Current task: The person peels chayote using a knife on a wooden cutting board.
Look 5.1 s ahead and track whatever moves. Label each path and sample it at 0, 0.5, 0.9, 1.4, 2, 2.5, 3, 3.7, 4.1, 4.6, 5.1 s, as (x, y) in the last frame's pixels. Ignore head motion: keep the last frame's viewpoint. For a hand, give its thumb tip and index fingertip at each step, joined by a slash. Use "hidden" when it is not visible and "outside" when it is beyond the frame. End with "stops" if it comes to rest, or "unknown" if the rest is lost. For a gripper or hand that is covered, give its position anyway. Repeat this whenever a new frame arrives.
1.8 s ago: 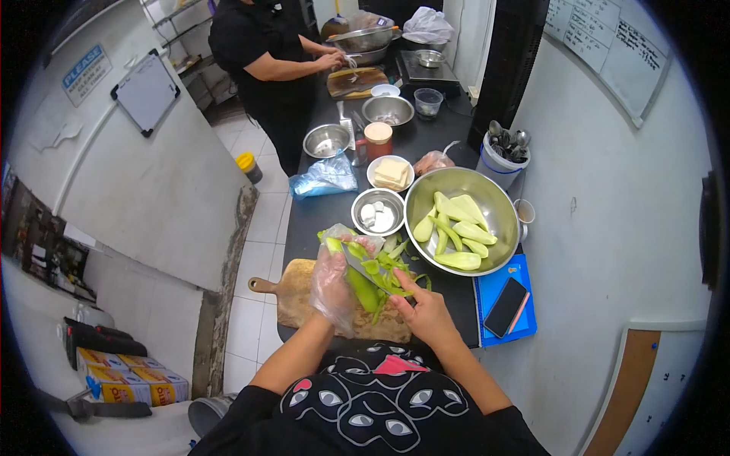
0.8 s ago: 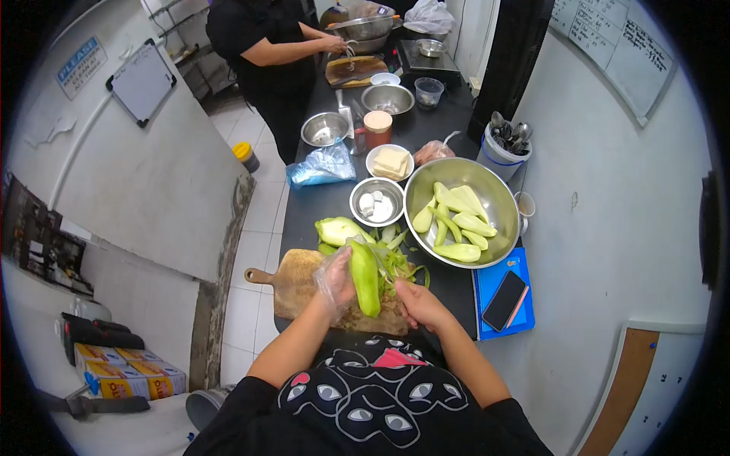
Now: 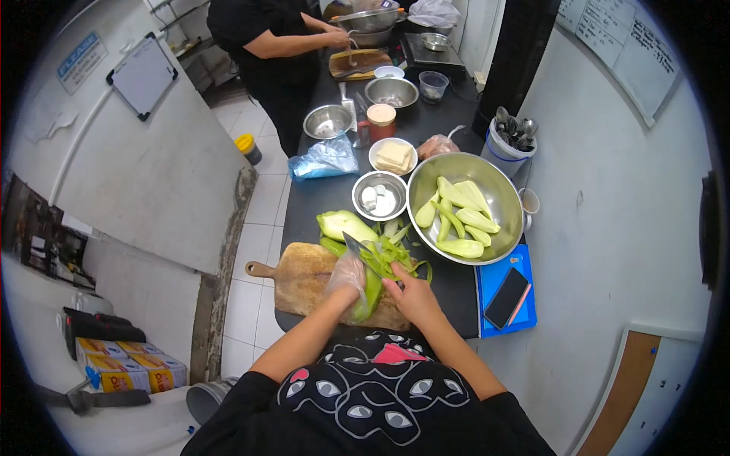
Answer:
kitchen knife with dark handle: (373, 261) (391, 260) (376, 276) (396, 262) (387, 265) (395, 249) (394, 260) (374, 256) (380, 266) (392, 261) (372, 303)
long chayote wedge: (370, 290) (362, 279) (349, 278) (369, 291) (355, 267) (381, 259) (374, 264) (352, 270) (360, 279) (336, 268) (319, 253)
left hand: (358, 263)/(358, 254) (357, 240)/(372, 247) (338, 232)/(358, 241) (366, 253)/(364, 256) (320, 239)/(352, 236) (317, 234)/(358, 220) (365, 246)/(361, 234) (326, 239)/(349, 236) (352, 247)/(355, 249) (323, 234)/(343, 228) (312, 218)/(330, 210)
right hand: (386, 282)/(393, 261) (397, 269)/(397, 284) (390, 295)/(403, 298) (397, 274)/(406, 280) (376, 289)/(388, 261) (381, 283)/(388, 256) (381, 278)/(381, 269) (381, 281)/(391, 258) (393, 286)/(403, 266) (400, 288)/(402, 269) (390, 317)/(384, 292)

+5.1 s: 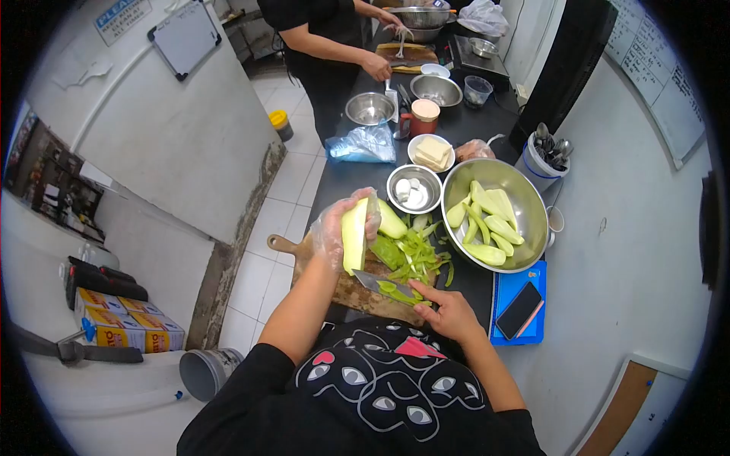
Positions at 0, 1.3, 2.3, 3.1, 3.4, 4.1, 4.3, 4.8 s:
kitchen knife with dark handle: (399, 293) (396, 284) (415, 266) (414, 268) (402, 281) (420, 272) (422, 281) (435, 295)
long chayote wedge: (355, 235) (368, 247) (375, 267) (383, 266) (380, 266) (371, 266) (418, 236) (474, 233)
pale strip of chayote core: hidden hidden (386, 255) (422, 263) (462, 266) stops
left hand: (353, 199)/(372, 193) (369, 218)/(388, 207) (380, 222)/(395, 216) (382, 236)/(402, 234) (382, 234)/(401, 233) (382, 234)/(389, 241) (409, 199)/(413, 204) (429, 289)/(450, 279)
right hand: (414, 308)/(413, 283) (409, 301)/(413, 275) (418, 276)/(428, 253) (421, 275)/(417, 285) (416, 292)/(419, 286) (427, 289)/(446, 265) (424, 301)/(441, 267) (439, 307)/(460, 262)

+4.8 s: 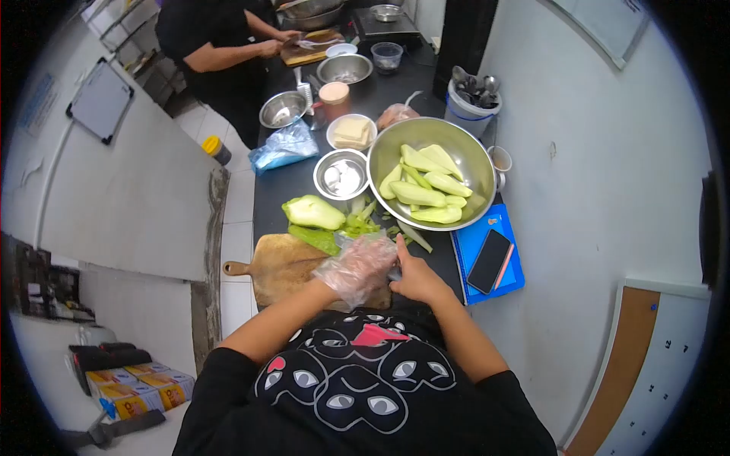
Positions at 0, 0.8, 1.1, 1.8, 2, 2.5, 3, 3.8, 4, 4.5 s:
kitchen knife with dark handle: (394, 272) (392, 287) (370, 289) (390, 295) (387, 274) (379, 267) stops
green unpeeled chayote wedge: (314, 239) (322, 244) (326, 248) (329, 247) (326, 251) (302, 262) stops
white polka-dot Starbucks mug: (498, 162) (498, 162) (498, 162) (498, 162) (498, 162) (498, 162) (498, 162) (498, 162) (499, 162) (520, 183)
left hand: (378, 271)/(396, 255) (312, 257)/(316, 238) (311, 258)/(311, 244) (322, 254)/(326, 235) (309, 262)/(316, 241) (306, 270)/(307, 248) (305, 274)/(305, 251) (288, 269)/(278, 245) (256, 271)/(237, 253) (220, 315)/(203, 301)
right hand: (394, 286)/(402, 234) (415, 308)/(404, 284) (389, 292)/(375, 288) (410, 306)/(397, 296) (407, 287)/(394, 271) (391, 285)/(377, 255) (364, 296)/(355, 247) (503, 173)/(501, 179) (499, 170)/(492, 179) (528, 190)/(520, 201)

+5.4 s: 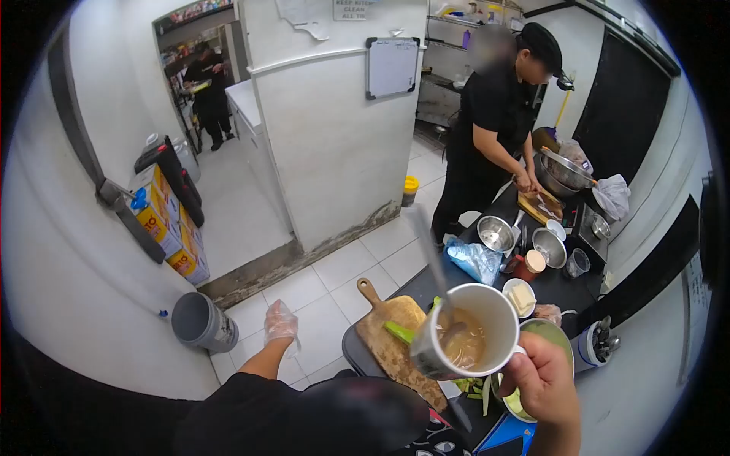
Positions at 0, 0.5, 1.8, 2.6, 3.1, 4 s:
white polka-dot Starbucks mug: (465, 333) (465, 380) (606, 384) (613, 391) (590, 395) (572, 401)
left hand: (293, 316)/(278, 301) (282, 331)/(268, 317) (308, 312)/(300, 296) (314, 311)/(304, 292) (309, 310)/(303, 295) (296, 331)/(288, 312)
right hand: (505, 358)/(500, 364) (499, 426)/(512, 402) outside/(605, 443) outside/(611, 445) (606, 420)/(591, 426) (567, 409)/(557, 413)

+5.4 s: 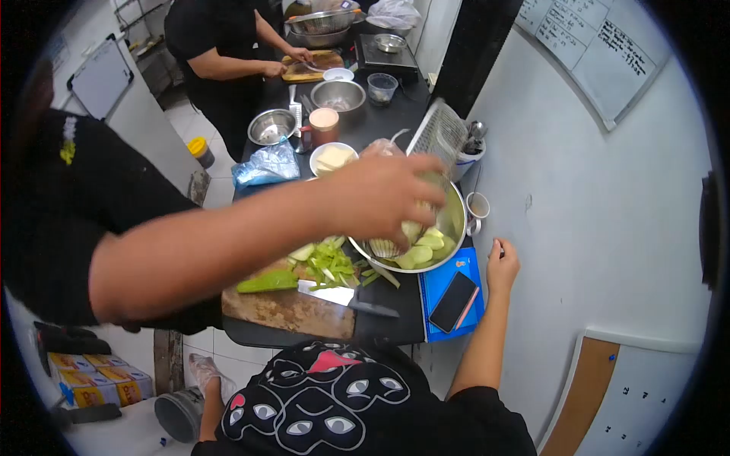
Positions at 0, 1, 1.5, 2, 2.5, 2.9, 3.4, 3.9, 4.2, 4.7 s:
pale green peeled chayote piece: hidden (367, 205) (361, 200) (375, 200) (389, 177) (387, 158) (401, 162) (382, 197) (347, 184) (289, 148)
left hand: (202, 353)/(190, 348) (199, 363)/(190, 359) (199, 378)/(192, 375) (208, 383)/(194, 380) (205, 373)/(191, 367) (203, 376)/(189, 369) (205, 377)/(195, 370) (209, 365)/(193, 357) (211, 365)/(196, 357) (217, 373)/(199, 367)
right hand: (496, 243)/(496, 241) (465, 226)/(466, 224) (368, 221)/(377, 211) (394, 210)/(389, 208) (412, 196)/(401, 188) (411, 179)/(398, 173) (422, 186)/(409, 176) (413, 197)/(402, 189) (384, 189)/(374, 184) (377, 177)/(362, 183)

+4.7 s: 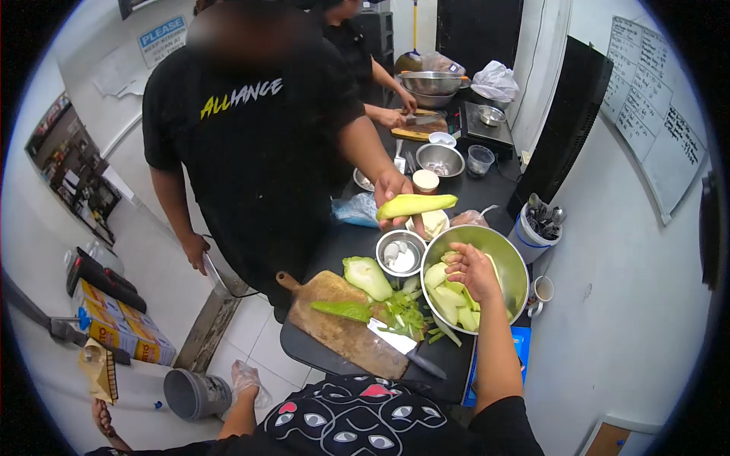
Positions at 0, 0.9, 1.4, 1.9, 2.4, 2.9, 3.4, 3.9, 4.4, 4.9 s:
bright green chayote half: hidden (472, 315) (484, 296) (496, 261) (480, 252) (488, 258) (488, 271) (502, 266) (509, 292) (507, 297)
right hand: (467, 245)/(453, 247) (469, 321)/(477, 315) (495, 302)/(501, 292) (508, 289)/(516, 289) (498, 279)/(511, 285) (507, 285)/(513, 281) (508, 296)/(510, 287) (516, 290)/(527, 297) (517, 309)/(525, 304) (514, 313)/(521, 308)

